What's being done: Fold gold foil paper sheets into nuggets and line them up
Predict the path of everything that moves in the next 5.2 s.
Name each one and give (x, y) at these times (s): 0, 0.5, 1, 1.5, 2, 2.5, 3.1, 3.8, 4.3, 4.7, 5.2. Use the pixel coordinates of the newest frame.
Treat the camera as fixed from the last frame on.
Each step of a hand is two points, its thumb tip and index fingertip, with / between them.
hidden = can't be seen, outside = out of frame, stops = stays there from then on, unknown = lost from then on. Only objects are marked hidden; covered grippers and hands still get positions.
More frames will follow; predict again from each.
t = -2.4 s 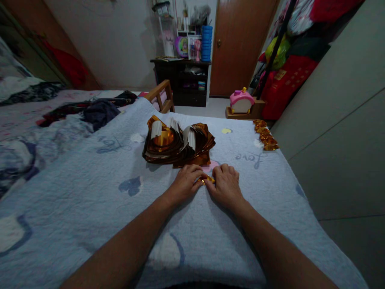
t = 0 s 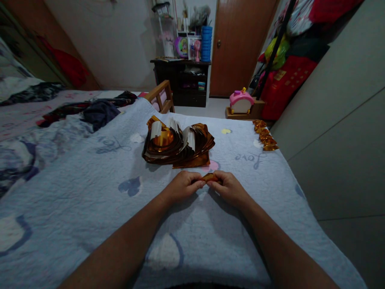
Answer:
left hand: (205, 184)/(201, 190) (202, 178)/(195, 186) (203, 173)/(202, 173) (202, 172)/(205, 168) (203, 176)/(208, 170) (202, 174)/(210, 170) (200, 175)/(207, 168) stops
right hand: (208, 183)/(209, 186) (223, 173)/(224, 178) (214, 177)/(208, 173) (214, 176)/(213, 175) (213, 176)/(214, 178) (214, 176)/(213, 175) (217, 176)/(214, 179) (217, 176)/(215, 181) (216, 177)/(215, 182) stops

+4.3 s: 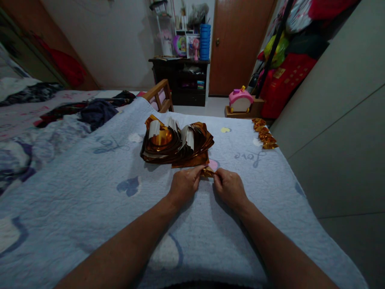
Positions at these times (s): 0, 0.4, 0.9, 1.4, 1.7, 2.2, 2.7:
right hand: (216, 176)/(214, 181) (215, 177)/(213, 181) (214, 177)/(213, 182) (215, 176)/(215, 182) (216, 175)/(215, 180) (217, 174)/(216, 174) (219, 173)/(219, 173)

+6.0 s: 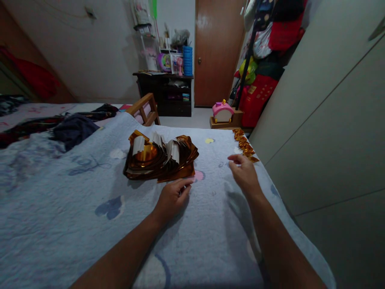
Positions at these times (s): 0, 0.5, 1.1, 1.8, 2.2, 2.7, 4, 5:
left hand: (189, 187)/(194, 184) (172, 172)/(168, 163) (173, 173)/(172, 163) (169, 171)/(168, 162) (166, 169)/(168, 164) (151, 165)/(151, 156) (154, 149)/(157, 145) (153, 145)/(151, 145)
right hand: (231, 164)/(227, 160) (200, 182)/(194, 180) stops

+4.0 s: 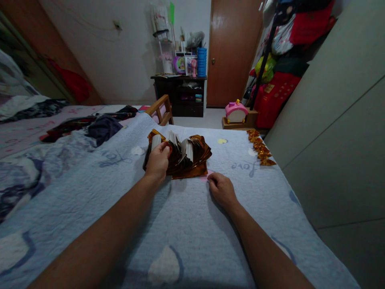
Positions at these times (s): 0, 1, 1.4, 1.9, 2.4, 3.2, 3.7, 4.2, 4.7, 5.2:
left hand: (170, 148)/(172, 143) (169, 143)/(167, 144) (170, 145)/(167, 144) (168, 143)/(167, 143) (171, 147)/(166, 143) (169, 152)/(165, 149) (170, 152)/(166, 148) stops

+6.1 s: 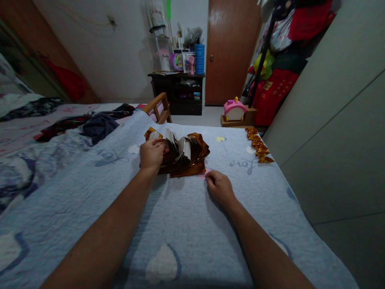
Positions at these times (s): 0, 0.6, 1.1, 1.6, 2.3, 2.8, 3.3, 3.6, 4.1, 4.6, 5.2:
gold foil sheet: hidden (166, 157) (184, 169) (191, 178) (192, 177) (195, 178) (206, 177) (210, 178) stops
gold foil sheet: hidden hidden hidden hidden hidden (193, 164) (178, 185) (179, 193) (176, 188) (148, 189) (146, 189)
left hand: (166, 145)/(166, 140) (170, 158)/(168, 160) (196, 184)/(190, 190) (198, 186)/(197, 182) (178, 171)/(169, 160) (180, 171)/(178, 173) (175, 175)/(175, 172) (172, 178)/(177, 176) (166, 174)/(168, 174) (143, 175)/(142, 169) (212, 185)/(202, 163)
right hand: (209, 179)/(204, 178) (209, 179)/(204, 179) (200, 181)/(197, 181) (200, 181)/(197, 182) (205, 176)/(203, 178) (208, 172)/(206, 175) (216, 169)/(213, 169) (218, 170)/(215, 170) (220, 171)/(218, 171) (217, 169)/(218, 168) (216, 170)/(218, 172)

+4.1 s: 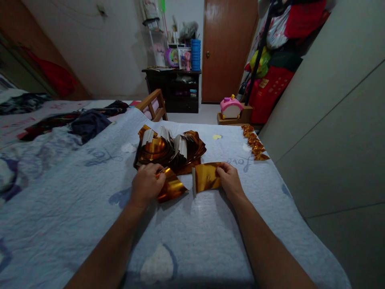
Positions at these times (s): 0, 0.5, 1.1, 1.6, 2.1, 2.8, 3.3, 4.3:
gold foil sheet: (171, 187) (143, 189) (140, 188) stops
left hand: (161, 173)/(164, 173) (138, 174)/(136, 168) (208, 183)/(198, 161) (200, 171)/(200, 170) (200, 180)/(199, 172) (190, 164)/(195, 161) (198, 172)/(195, 168) (201, 174)/(203, 173)
right hand: (217, 169)/(214, 169) (214, 167)/(215, 166) (212, 168)/(215, 170) (208, 175)/(211, 163) (209, 181)/(207, 173) (203, 182)/(200, 178) (204, 177)/(209, 168) (206, 171)/(204, 172)

